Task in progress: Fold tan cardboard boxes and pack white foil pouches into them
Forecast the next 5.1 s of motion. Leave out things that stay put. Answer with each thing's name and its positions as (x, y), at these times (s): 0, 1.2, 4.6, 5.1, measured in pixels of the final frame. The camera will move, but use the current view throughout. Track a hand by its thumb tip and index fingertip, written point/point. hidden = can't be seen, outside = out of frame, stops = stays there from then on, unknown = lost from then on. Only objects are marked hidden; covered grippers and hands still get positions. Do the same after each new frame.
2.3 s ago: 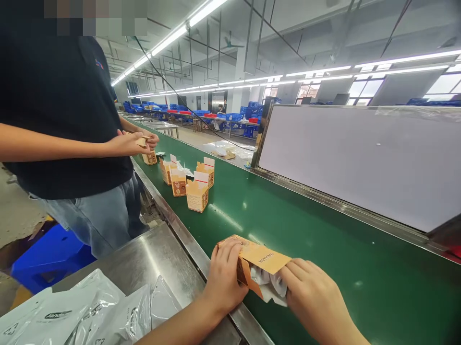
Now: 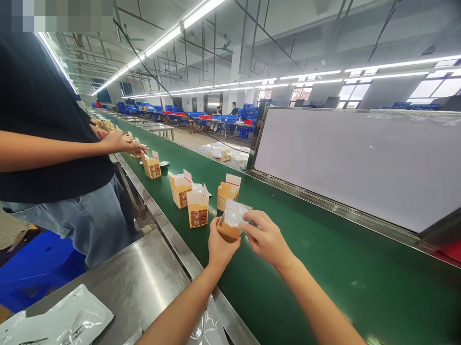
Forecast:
tan cardboard box: (228, 229) (385, 344) hidden hidden
tan cardboard box: (198, 208) (219, 222) outside hidden
tan cardboard box: (181, 190) (181, 190) outside outside
left hand: (238, 237)/(219, 217) (222, 238)/(205, 210) outside/(327, 318) unknown
right hand: (255, 227)/(241, 230) outside outside/(300, 327) unknown

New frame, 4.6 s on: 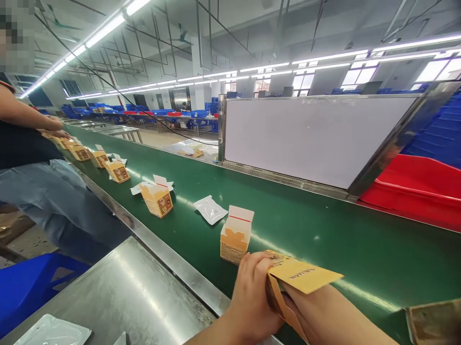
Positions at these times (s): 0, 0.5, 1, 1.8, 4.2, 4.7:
tan cardboard box: (290, 285) (332, 298) (377, 313) hidden hidden hidden
tan cardboard box: (235, 240) (235, 240) (269, 259) (220, 250) hidden hidden
tan cardboard box: (157, 198) (157, 198) (157, 198) (157, 198) (200, 246) (233, 252)
white foil pouch: (210, 209) (210, 209) (210, 209) (264, 218) hidden hidden
white foil pouch: (138, 189) (138, 189) (138, 189) (138, 189) (239, 198) hidden

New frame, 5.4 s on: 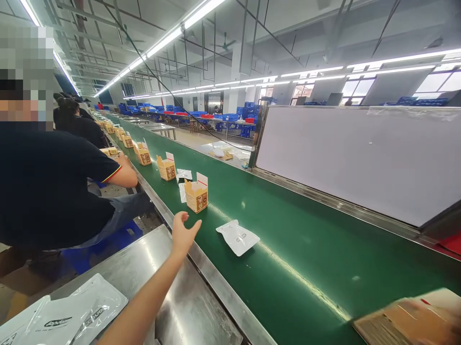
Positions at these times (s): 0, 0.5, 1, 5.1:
tan cardboard box: (196, 196) (206, 198) (240, 235) hidden
white foil pouch: (238, 237) (241, 236) (263, 241) hidden
left hand: (199, 220)/(188, 214) (211, 213)/(202, 199) (227, 245)/(226, 219) outside

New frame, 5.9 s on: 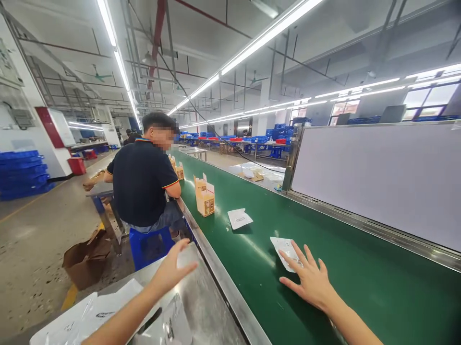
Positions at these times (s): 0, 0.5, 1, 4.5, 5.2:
tan cardboard box: (205, 197) (207, 201) (255, 272) hidden hidden
tan cardboard box: (178, 171) (178, 171) (178, 171) (178, 171) (273, 246)
white foil pouch: (286, 253) (301, 265) (358, 320) hidden hidden
white foil pouch: (240, 218) (240, 218) (240, 218) (346, 308) outside
left hand: (192, 263)/(187, 245) (214, 207)/(201, 198) (254, 291)/(247, 254) outside/(239, 315) (271, 267)/(262, 238)
right hand: (283, 275)/(278, 253) (316, 285)/(298, 271) (380, 341)/(366, 325) outside/(348, 318) outside

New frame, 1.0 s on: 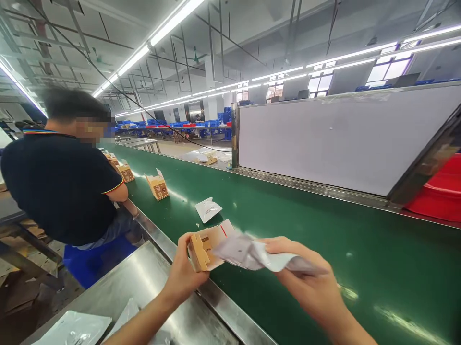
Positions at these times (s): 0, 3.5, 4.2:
tan cardboard box: (158, 186) (158, 186) (222, 221)
white foil pouch: (208, 209) (280, 245) (321, 254)
left hand: (206, 264)/(197, 236) (195, 319)/(194, 292) (222, 238)/(213, 217)
right hand: (276, 262)/(267, 255) (286, 275)/(278, 252) (331, 261)/(321, 256)

